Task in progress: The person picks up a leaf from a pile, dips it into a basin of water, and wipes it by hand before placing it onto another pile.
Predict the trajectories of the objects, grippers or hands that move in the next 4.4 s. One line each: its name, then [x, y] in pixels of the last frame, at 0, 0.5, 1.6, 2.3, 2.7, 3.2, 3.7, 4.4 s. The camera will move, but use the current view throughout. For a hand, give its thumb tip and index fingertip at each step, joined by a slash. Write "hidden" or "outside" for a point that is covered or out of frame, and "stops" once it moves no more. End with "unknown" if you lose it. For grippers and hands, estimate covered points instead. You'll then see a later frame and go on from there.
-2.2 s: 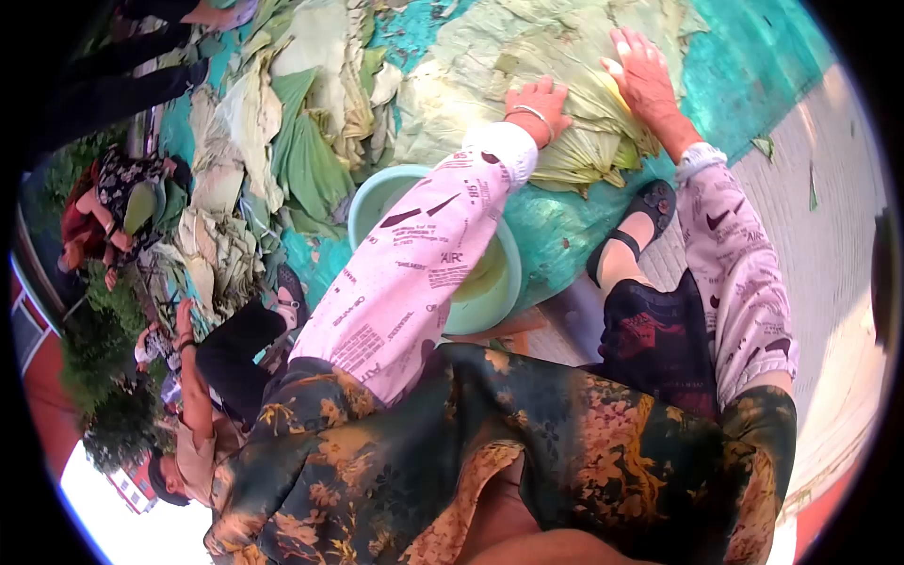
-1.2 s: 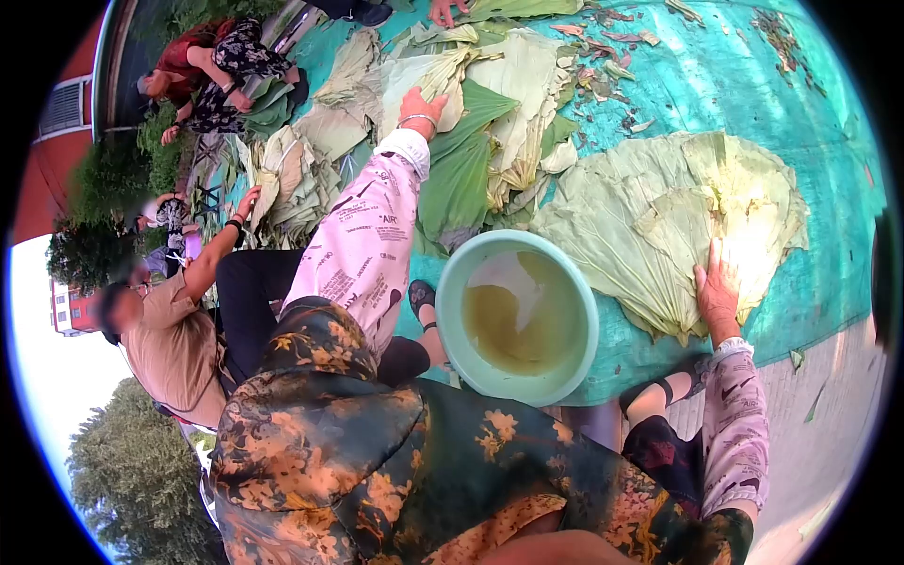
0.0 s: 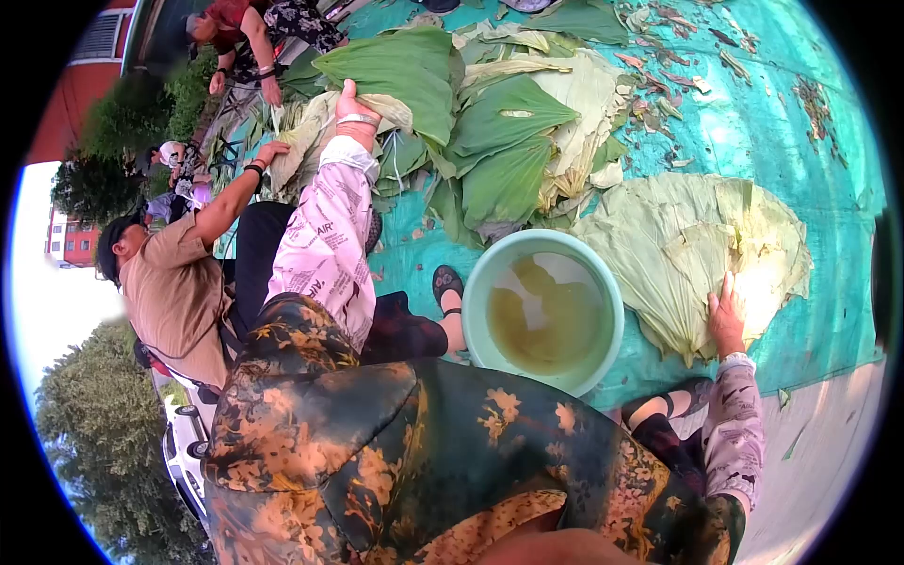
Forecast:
bunch of folded lotus leaves: [393, 85] [385, 169] [530, 341] [531, 333] [471, 254] [441, 293] [418, 336] [429, 332]
light green lotus leaf: [395, 73] [358, 181] [535, 352] [542, 334] [556, 294] [568, 293] [575, 324] [542, 323]
left hand: [350, 78]/[361, 69] [284, 180]/[308, 161] [517, 356]/[534, 313] [527, 315]/[529, 288] [388, 240]/[405, 228] [290, 273]/[307, 248] [267, 339]/[266, 306] [272, 320]/[277, 289]
right hand: [713, 297]/[731, 272] [649, 263]/[655, 231] [548, 358]/[539, 324] [550, 333]/[542, 310] [604, 308]/[599, 280] [614, 292]/[619, 279] [547, 327]/[538, 305] [546, 322]/[548, 306]

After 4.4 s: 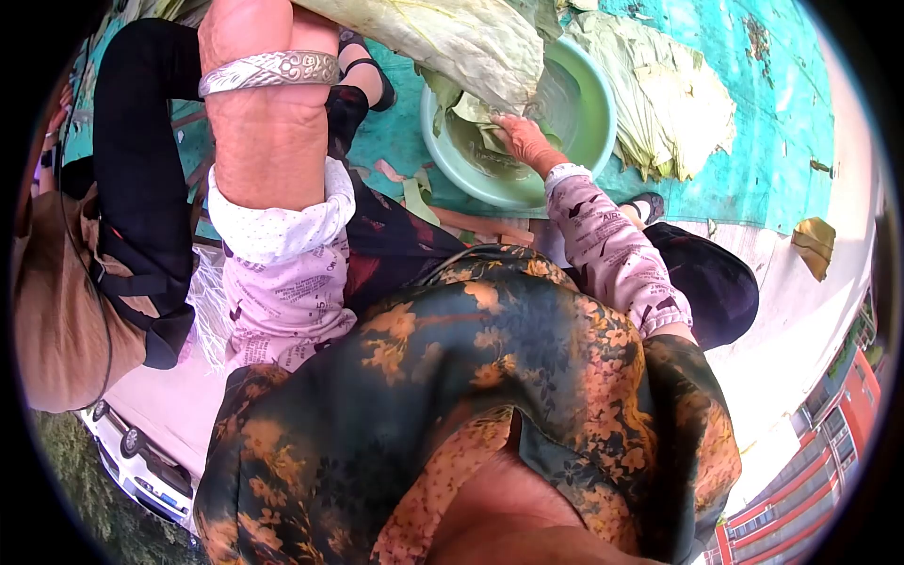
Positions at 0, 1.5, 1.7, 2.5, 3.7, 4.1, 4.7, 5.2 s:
bunch of folded lotus leaves: [452, 42] hidden [457, 29] outside outside outside outside outside
light green lotus leaf: [492, 134] hidden [555, 100] [639, 26] [652, 75] [662, 65] stops

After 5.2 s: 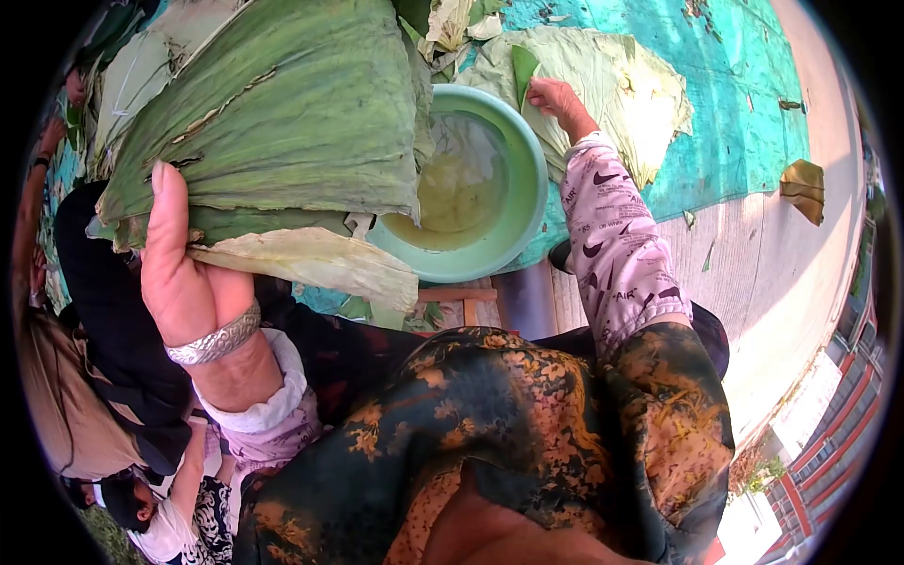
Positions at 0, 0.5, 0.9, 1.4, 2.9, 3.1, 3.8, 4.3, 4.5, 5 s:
bunch of folded lotus leaves: [290, 155] [283, 158] [275, 201] [356, 197] [300, 222] [300, 234] [274, 295] [259, 318] [261, 313] [268, 300]
light green lotus leaf: [582, 89] [577, 91] [568, 120] stops
olive-brown lotus leaf: hidden hidden hidden hidden [454, 149] [465, 154] [456, 157] [481, 155] [489, 152] [494, 149]
dark green lotus leaf with a pale torn edge: hidden hidden hidden hidden hidden hidden [280, 293] [267, 317] [270, 312] [277, 299]
left hand: [161, 181]/[171, 145] [163, 184]/[176, 147] [202, 180]/[217, 149] [314, 134]/[324, 108] [149, 188]/[159, 155] [140, 204]/[146, 169] [125, 284]/[119, 243] [130, 307]/[119, 263] unknown
right hand: [533, 80]/[529, 88] [520, 85]/[514, 83] [514, 71]/[512, 68] [358, 151]/[354, 103] [506, 146]/[504, 127] [506, 147]/[506, 132] [496, 127]/[487, 148] [420, 175]/[419, 146] [426, 192]/[420, 163] [436, 197]/[424, 171]

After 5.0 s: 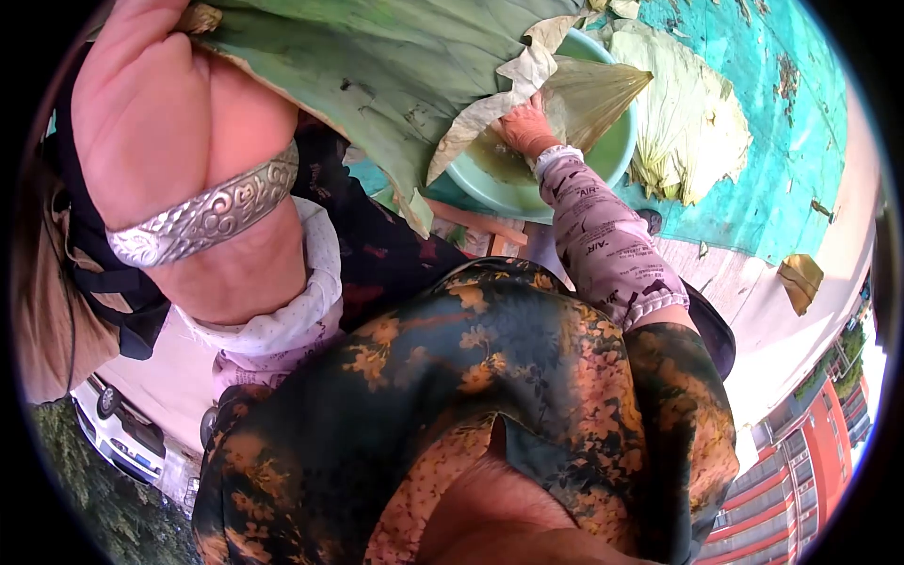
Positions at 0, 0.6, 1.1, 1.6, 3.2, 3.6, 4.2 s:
bunch of folded lotus leaves: [412, 80] [442, 65] [431, 66] [419, 52] hidden hidden [460, 54]
olive-brown lotus leaf: [576, 102] [558, 102] [544, 110] [533, 122] hidden hidden [605, 136]
dark green lotus leaf with a pale torn edge: [432, 85] [458, 73] [448, 73] [437, 59] hidden hidden hidden
right hand: [497, 121]/[495, 92] [532, 145]/[530, 137] [545, 116]/[561, 85] [544, 104]/[554, 79] unknown

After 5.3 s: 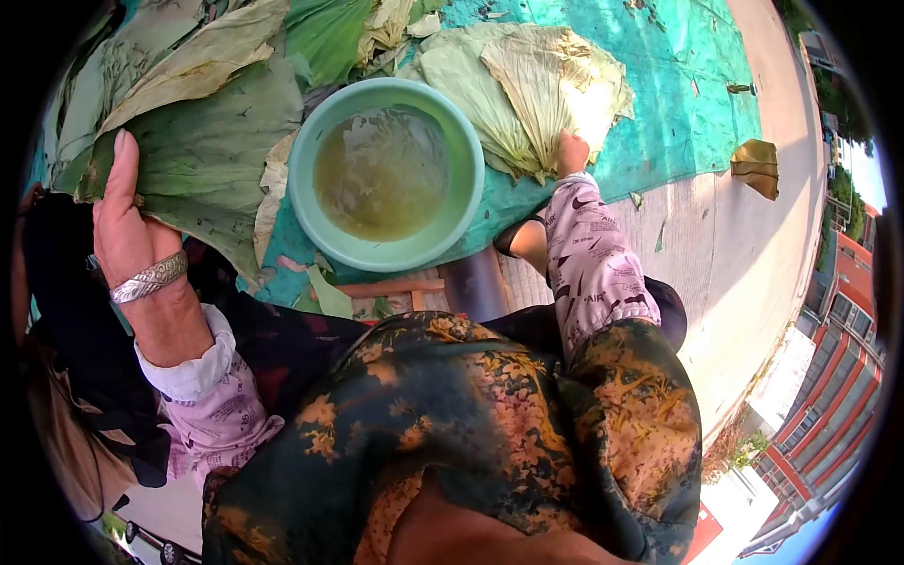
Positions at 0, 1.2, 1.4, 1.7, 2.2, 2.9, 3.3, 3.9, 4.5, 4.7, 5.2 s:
bunch of folded lotus leaves: [205, 134] [517, 178] [498, 148] [482, 151] [492, 152] [490, 158] [492, 152] [494, 152] [494, 151] [494, 155] [504, 153]
olive-brown lotus leaf: [548, 88] [576, 92] [595, 85] [585, 76] [569, 66] [585, 54] [574, 54] [570, 60] [565, 65] [564, 68] [571, 60]
dark green lotus leaf with a pale torn edge: [215, 162] [534, 168] [518, 139] [511, 132] [522, 134] [517, 138] [516, 134] [519, 134] [518, 137] [520, 138] [530, 136]
left hand: [124, 135]/[133, 121] [581, 105]/[576, 98] [559, 98]/[555, 93] [534, 85]/[526, 78] [575, 81]/[584, 65] [535, 89]/[528, 83] [533, 86]/[530, 82] [532, 86]/[528, 81] [533, 85]/[528, 81] [534, 87]/[529, 84] [546, 86]/[539, 83]
right hand: [562, 129]/[561, 137] [636, 70]/[633, 67] [640, 51]/[630, 51] [616, 59]/[605, 47] [585, 78]/[577, 45] [647, 67]/[642, 69] [634, 64]/[632, 64] [619, 77]/[627, 87] [621, 82]/[624, 89] [628, 89]/[633, 96] [600, 60]/[612, 48]

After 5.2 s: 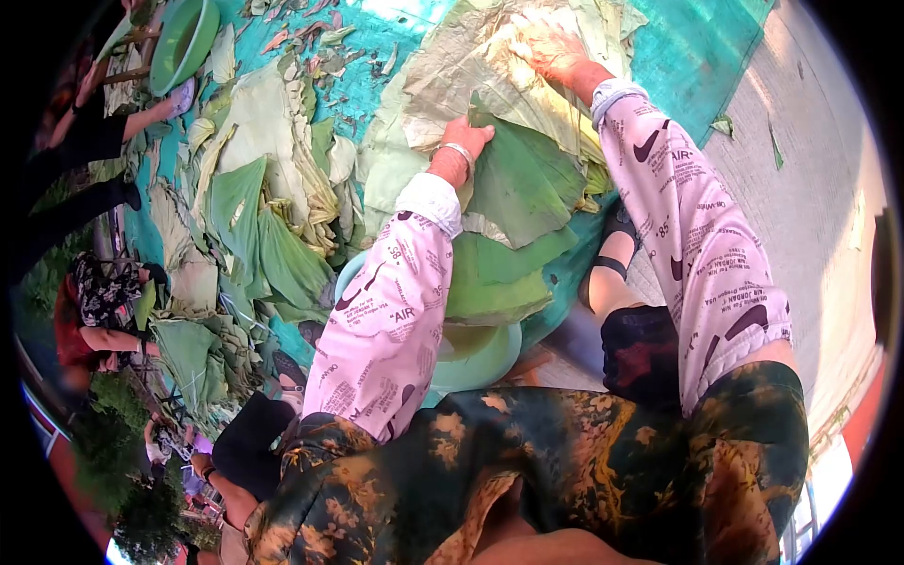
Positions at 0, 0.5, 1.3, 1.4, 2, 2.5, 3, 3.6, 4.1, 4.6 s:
bunch of folded lotus leaves: [511, 215] [489, 159] [493, 176] [493, 178] [492, 179] [412, 266] [380, 319] [328, 283] [302, 317] [291, 352]
olive-brown lotus leaf: [494, 73] [502, 48] [497, 63] [498, 65] [481, 65] [487, 85] stops
dark green lotus leaf with a pale torn edge: [523, 179] [466, 121] [483, 144] [483, 143] [485, 144] [407, 264] [372, 311] [376, 308] [362, 254] [431, 228]
left hand: [496, 125]/[492, 122] [410, 101]/[408, 106] [429, 101]/[424, 105] [430, 104]/[425, 107] [424, 100]/[425, 105] [325, 230]/[337, 207] [286, 277]/[313, 253] [298, 272]/[303, 259] [228, 325]/[225, 317] [216, 356]/[212, 349]
right hand: [517, 44]/[514, 18] [527, 65]/[511, 46] [484, 60]/[474, 39] [486, 61]/[471, 42] [512, 79]/[500, 56] [365, 179]/[340, 138] [318, 283]/[305, 276] [340, 271]/[337, 255] [337, 234]/[332, 213] [449, 258]/[432, 249]

